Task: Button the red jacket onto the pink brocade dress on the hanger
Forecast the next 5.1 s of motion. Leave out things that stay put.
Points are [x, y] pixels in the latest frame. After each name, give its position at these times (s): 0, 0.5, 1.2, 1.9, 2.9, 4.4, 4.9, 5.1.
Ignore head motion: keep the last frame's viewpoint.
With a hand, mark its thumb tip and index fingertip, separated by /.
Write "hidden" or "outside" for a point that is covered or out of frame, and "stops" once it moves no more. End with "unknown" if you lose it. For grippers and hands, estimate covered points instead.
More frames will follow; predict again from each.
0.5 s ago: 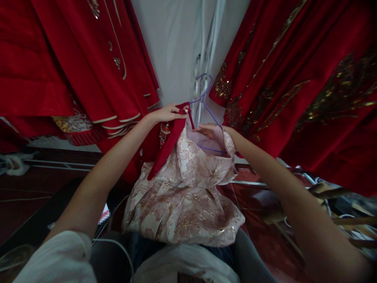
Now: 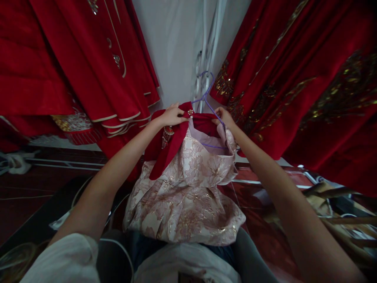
pink brocade dress: [187, 189] [187, 187] [190, 186] [187, 210] stops
red jacket with floral buttons: [180, 132] [200, 126] [204, 126] [202, 129] [200, 143] stops
purple hanger: [204, 113] [206, 112] [209, 110] [210, 100] stops
left hand: [189, 120]/[183, 122] [189, 121]/[187, 123] [188, 111]/[187, 115] [188, 136]/[185, 141] [194, 142]/[193, 139] [191, 155]/[192, 142] [164, 153]/[166, 149] [174, 155]/[174, 153]
right hand: [211, 120]/[215, 115] [258, 120]/[252, 115] [239, 122]/[241, 120] [221, 135]/[226, 140] [203, 139]/[205, 135] [205, 159]/[212, 136] [219, 173]/[213, 161] [224, 162]/[223, 161]

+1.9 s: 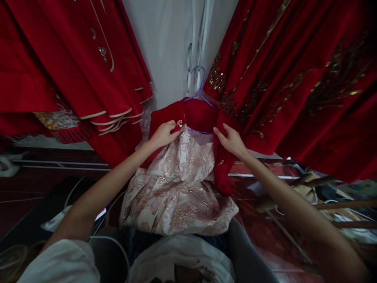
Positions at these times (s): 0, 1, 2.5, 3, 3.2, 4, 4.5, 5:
red jacket with floral buttons: [194, 124] [192, 138] [194, 140] [195, 139] [195, 138] [191, 143] stops
left hand: [181, 132]/[178, 137] [187, 138]/[186, 134] [184, 150]/[185, 138] [157, 149]/[159, 146] [167, 151]/[167, 149] [183, 163]/[183, 165] [171, 146]/[172, 141] [174, 142]/[173, 140]
right hand: [213, 129]/[218, 134] [195, 135]/[197, 131] [198, 154]/[204, 132] [212, 167]/[206, 156] [217, 156]/[215, 156] [182, 152]/[181, 145] [177, 144]/[180, 146] [176, 140]/[179, 141]

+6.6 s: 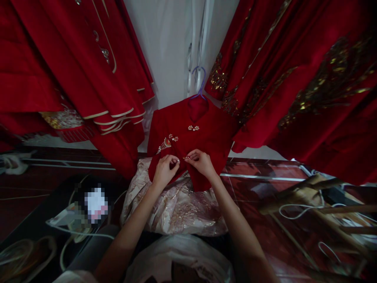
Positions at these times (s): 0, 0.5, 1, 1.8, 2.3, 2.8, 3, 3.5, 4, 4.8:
left hand: [178, 163]/[178, 162] [177, 162]/[178, 160] [178, 163]/[179, 160] [176, 163]/[175, 159] [179, 163]/[178, 162] [179, 162]/[178, 163] [178, 157]/[177, 156] [174, 140]/[175, 140] [182, 134]/[182, 135] [197, 130]/[196, 127]
right hand: [185, 160]/[188, 157] [182, 161]/[182, 158] [182, 160]/[181, 159] [198, 147]/[195, 146] [186, 160]/[186, 155] [181, 163]/[181, 159] [183, 164]/[183, 160] [185, 166]/[184, 161] [185, 164]/[187, 162] [184, 170]/[185, 167]

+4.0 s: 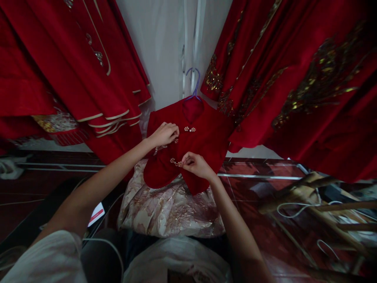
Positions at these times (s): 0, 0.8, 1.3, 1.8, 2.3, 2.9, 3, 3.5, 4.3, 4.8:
pink brocade dress: [176, 204] [176, 204] [176, 204] [176, 204] [176, 204] [174, 181] [175, 181] [177, 184] stops
red jacket with floral buttons: [188, 145] [187, 145] [186, 144] [185, 140] [190, 117] [149, 151] stops
left hand: [178, 135]/[178, 136] [193, 131]/[192, 128] [191, 128]/[191, 130] [178, 118]/[177, 116] [171, 115]/[170, 115] [166, 102]/[166, 109] [171, 109]/[170, 108] [152, 131]/[151, 136] [186, 142]/[187, 145] [188, 142]/[188, 146]
right hand: [181, 165]/[183, 163] [180, 172]/[181, 168] [191, 126]/[197, 119] [196, 115]/[213, 115] [218, 111]/[225, 113] [218, 110]/[219, 122] [221, 114]/[221, 120] [238, 136]/[238, 136] [242, 128]/[244, 129] [238, 117]/[238, 118]

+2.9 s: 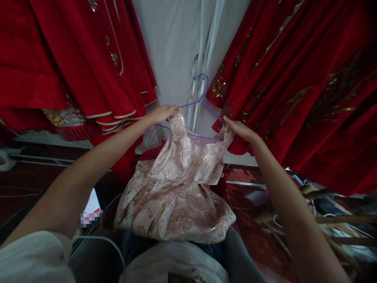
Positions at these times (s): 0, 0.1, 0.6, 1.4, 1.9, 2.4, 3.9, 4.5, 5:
left hand: [175, 106]/[174, 112] [179, 113]/[177, 112] [158, 133]/[156, 137] [191, 146]/[192, 148] [194, 146]/[193, 150] [189, 144]/[190, 147] [157, 129]/[157, 128] unknown
right hand: [224, 117]/[223, 128] [226, 121]/[226, 127] [241, 143]/[241, 143] [246, 136]/[247, 137] [242, 126]/[242, 126] [256, 135]/[256, 136] [231, 119]/[233, 119] [235, 117]/[238, 118] [234, 117]/[237, 120]

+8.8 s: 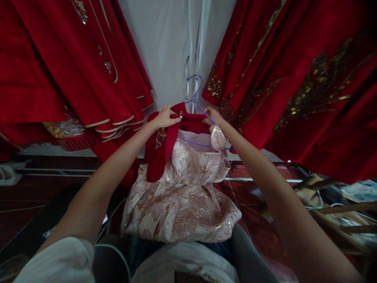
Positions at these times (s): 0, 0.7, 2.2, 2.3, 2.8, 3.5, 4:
red jacket with floral buttons: [172, 134] [195, 131] [192, 145] stops
purple hanger: [195, 116] [197, 114] [197, 101] stops
left hand: [179, 120]/[176, 118] [183, 125]/[181, 125] [190, 147]/[187, 139] [190, 146]/[188, 138] [191, 141]/[190, 134] [191, 138]/[191, 134] [191, 138]/[193, 135]
right hand: [204, 121]/[203, 116] [240, 139]/[240, 132] [199, 140]/[196, 136] [197, 137]/[195, 134] [195, 135]/[195, 131] stops

